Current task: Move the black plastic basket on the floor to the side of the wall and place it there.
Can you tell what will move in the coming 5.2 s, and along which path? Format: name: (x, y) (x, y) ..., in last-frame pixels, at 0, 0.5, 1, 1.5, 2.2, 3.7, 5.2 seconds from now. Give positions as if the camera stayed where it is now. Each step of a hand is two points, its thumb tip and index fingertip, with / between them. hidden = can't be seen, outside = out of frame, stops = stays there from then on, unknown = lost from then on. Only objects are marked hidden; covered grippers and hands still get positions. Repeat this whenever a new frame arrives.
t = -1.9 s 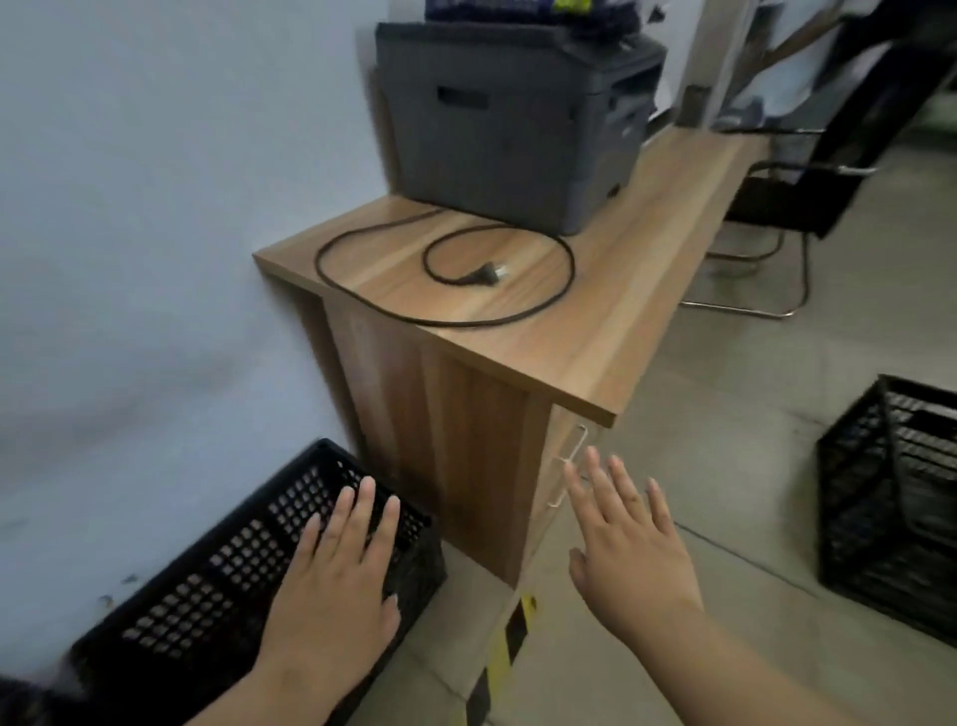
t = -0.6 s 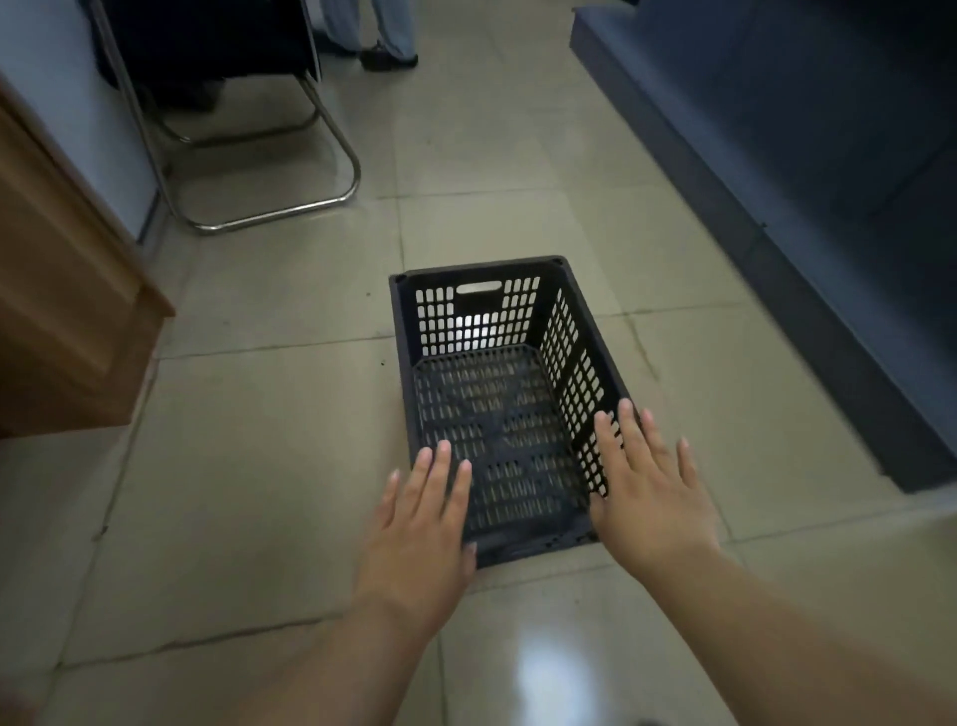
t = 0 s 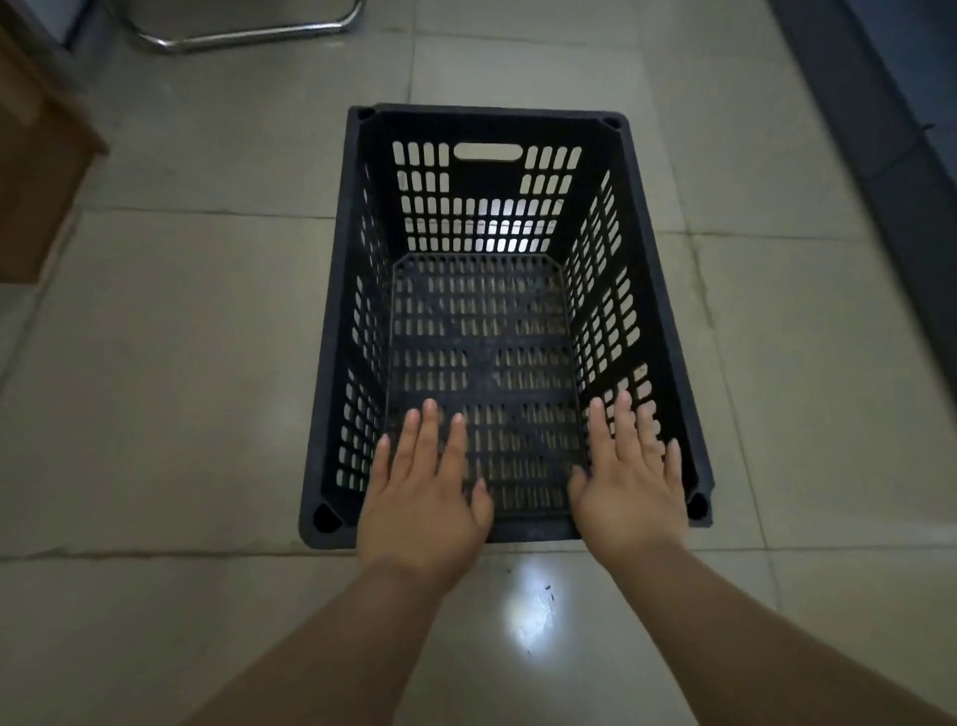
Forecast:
black plastic basket: (493, 329) (437, 455) (368, 546) (375, 549) (377, 580) hidden hidden
left hand: (479, 466)/(455, 396) (201, 536)/(208, 478) (58, 624)/(14, 536) (6, 626)/outside outside unknown
right hand: (578, 450)/(611, 383) (300, 653)/(360, 559) (491, 517)/(500, 447) (582, 541)/(560, 465) (603, 539)/(585, 437) unknown

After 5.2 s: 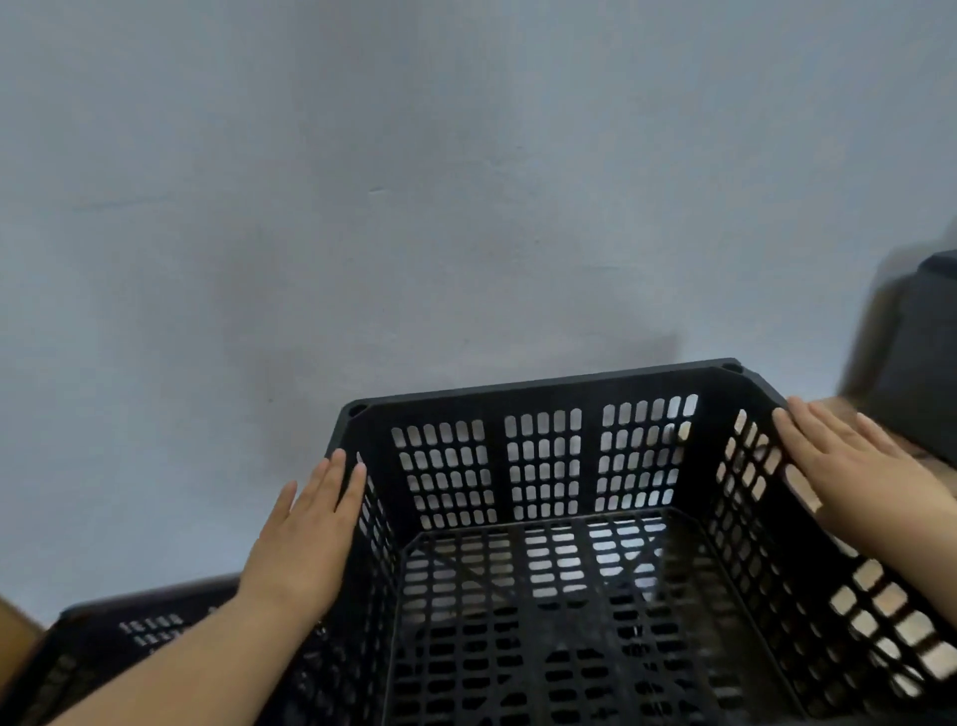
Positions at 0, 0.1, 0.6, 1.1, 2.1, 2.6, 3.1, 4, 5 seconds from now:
black plastic basket: (561, 569) (557, 559) (542, 584) (535, 633) (547, 634) (532, 630) stops
black plastic basket: (135, 651) (135, 651) (135, 651) (135, 651) (135, 651) (135, 651) (135, 651) (256, 712) (260, 713)
left hand: (318, 536)/(354, 443) (334, 532)/(357, 451) (385, 586)/(404, 553) (391, 633)/(410, 581) (408, 652)/(423, 594) (339, 600)/(333, 547) outside/(27, 679) outside outside
right hand: (807, 475)/(780, 397) (785, 478)/(759, 404) (741, 547)/(704, 483) (698, 577)/(669, 529) (670, 585)/(658, 533) (519, 586)/(524, 512) (308, 702)/(327, 615) outside/(335, 682) outside/(337, 673)

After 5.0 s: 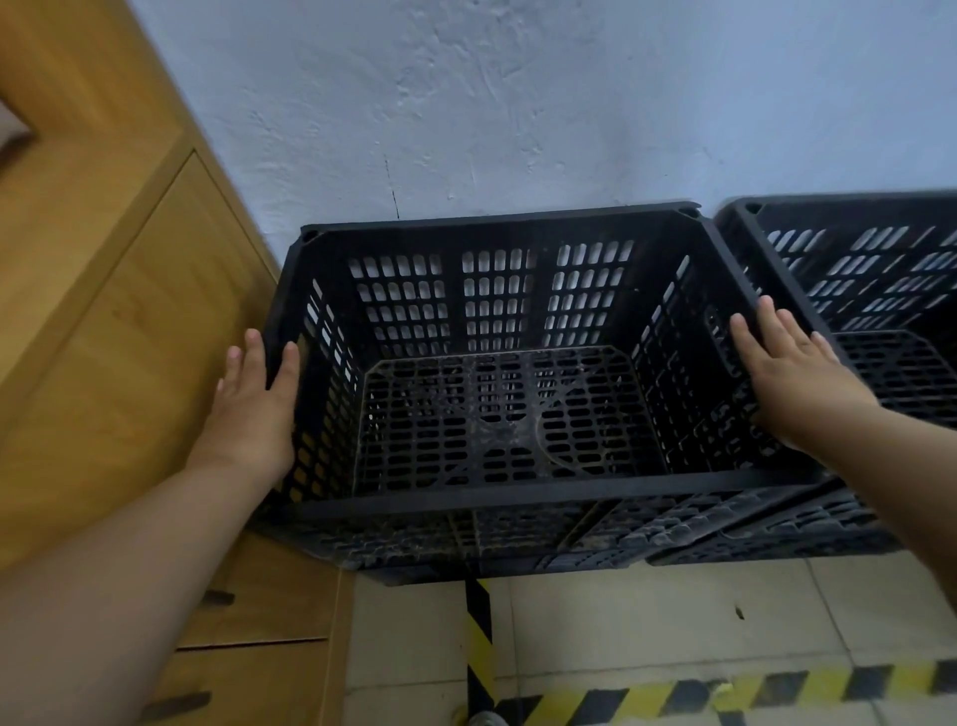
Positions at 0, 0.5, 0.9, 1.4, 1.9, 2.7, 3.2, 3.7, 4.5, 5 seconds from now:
left hand: (268, 436)/(282, 336) (268, 439)/(283, 338) (264, 431)/(280, 334) (260, 432)/(272, 325) (255, 429)/(274, 325) (258, 424)/(272, 320) (258, 430)/(265, 320) (320, 410)/(270, 316) (317, 367)/(268, 331) (571, 210)/(509, 157)
right hand: (796, 391)/(744, 305) (798, 391)/(741, 306) (783, 396)/(737, 309) (798, 384)/(723, 297) (768, 398)/(721, 310) (762, 395)/(729, 304) (762, 387)/(730, 293) (686, 354)/(726, 291) (705, 337)/(727, 291) (896, 231)/(955, 170)

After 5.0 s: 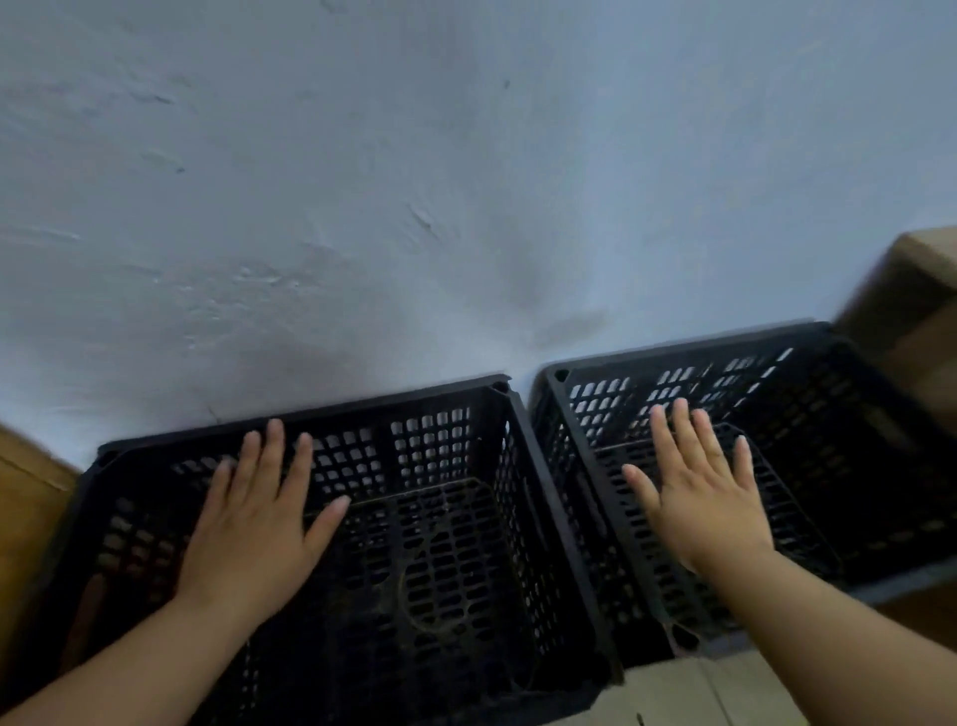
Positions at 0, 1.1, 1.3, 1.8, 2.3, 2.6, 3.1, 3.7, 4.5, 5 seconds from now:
black plastic basket: (733, 479) (735, 466) (747, 471) (914, 573) outside hidden hidden (178, 260) (178, 323) (160, 331)
left hand: (331, 500)/(287, 421) (565, 516)/(567, 435) (573, 536)/(572, 443) (673, 612)/(703, 512) outside unknown
right hand: (630, 456)/(666, 398) (913, 450)/(878, 382) (918, 431)/(887, 375) outside outside outside outside (706, 160)/outside (578, 305)/(596, 162) (566, 316)/(575, 184)

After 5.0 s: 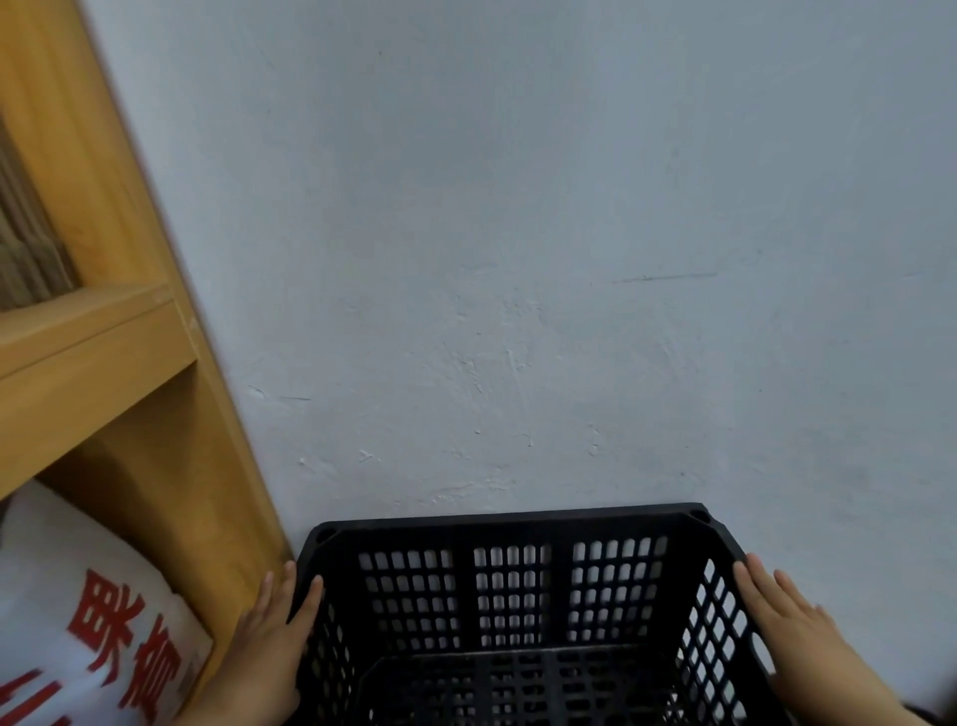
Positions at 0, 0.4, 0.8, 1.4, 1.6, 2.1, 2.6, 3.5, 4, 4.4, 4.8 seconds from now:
black plastic basket: (516, 636) (521, 655) outside outside outside outside outside outside (525, 681) stops
left hand: (298, 667)/(311, 562) (296, 685)/(306, 574) outside/(271, 643) outside/(265, 669) outside/(266, 672) outside/(265, 666) outside/(273, 660) outside/(270, 651) (318, 712)/(280, 639) (513, 599)/(466, 527) (923, 584)/(849, 507)
right hand: (756, 653)/(748, 554) (778, 680)/(759, 576) outside/(806, 641) outside/(815, 654) outside/(815, 648) outside/(819, 645) outside/(814, 640) (791, 702)/(792, 625) (785, 688)/(790, 614) (914, 653)/(933, 594) outside

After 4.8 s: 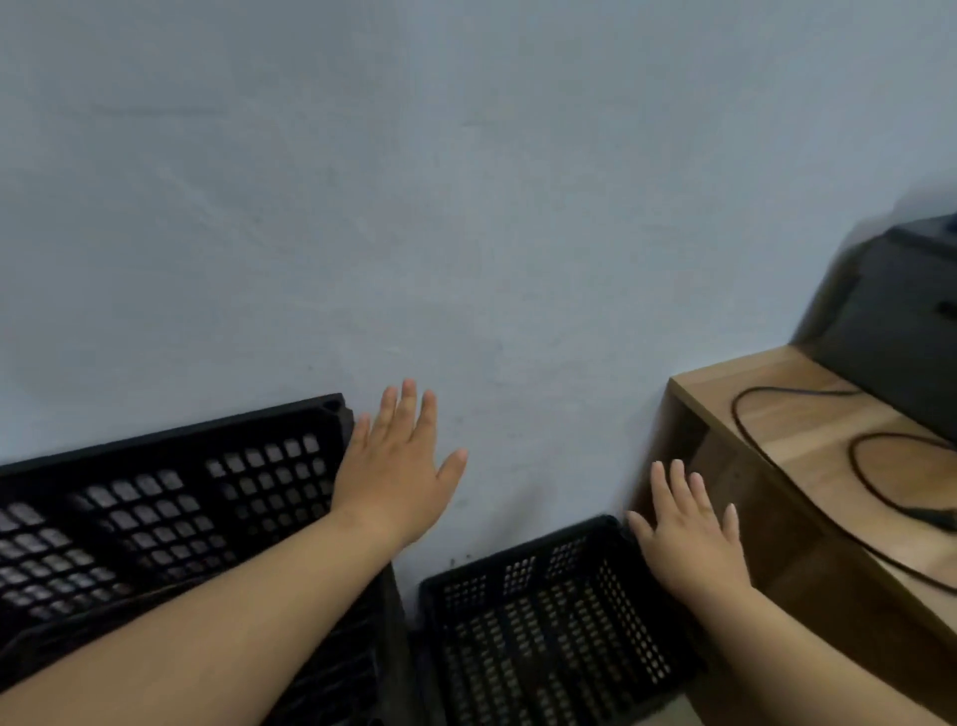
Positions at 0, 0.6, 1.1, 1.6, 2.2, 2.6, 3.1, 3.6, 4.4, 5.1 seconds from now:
black plastic basket: (546, 636) (546, 636) (556, 638) (565, 648) (603, 652) (703, 717) outside outside hidden hidden
left hand: (459, 436)/(422, 375) (501, 590)/(470, 562) (464, 668)/(445, 625) (447, 687)/(444, 628) (450, 675)/(459, 604) (481, 702)/(508, 617) outside/(537, 714) outside unknown
right hand: (633, 501)/(658, 455) (655, 554)/(654, 518) (642, 599)/(634, 560) (660, 604)/(643, 561) (732, 614)/(702, 558) (828, 620)/(807, 569) outside/(940, 646) outside unknown

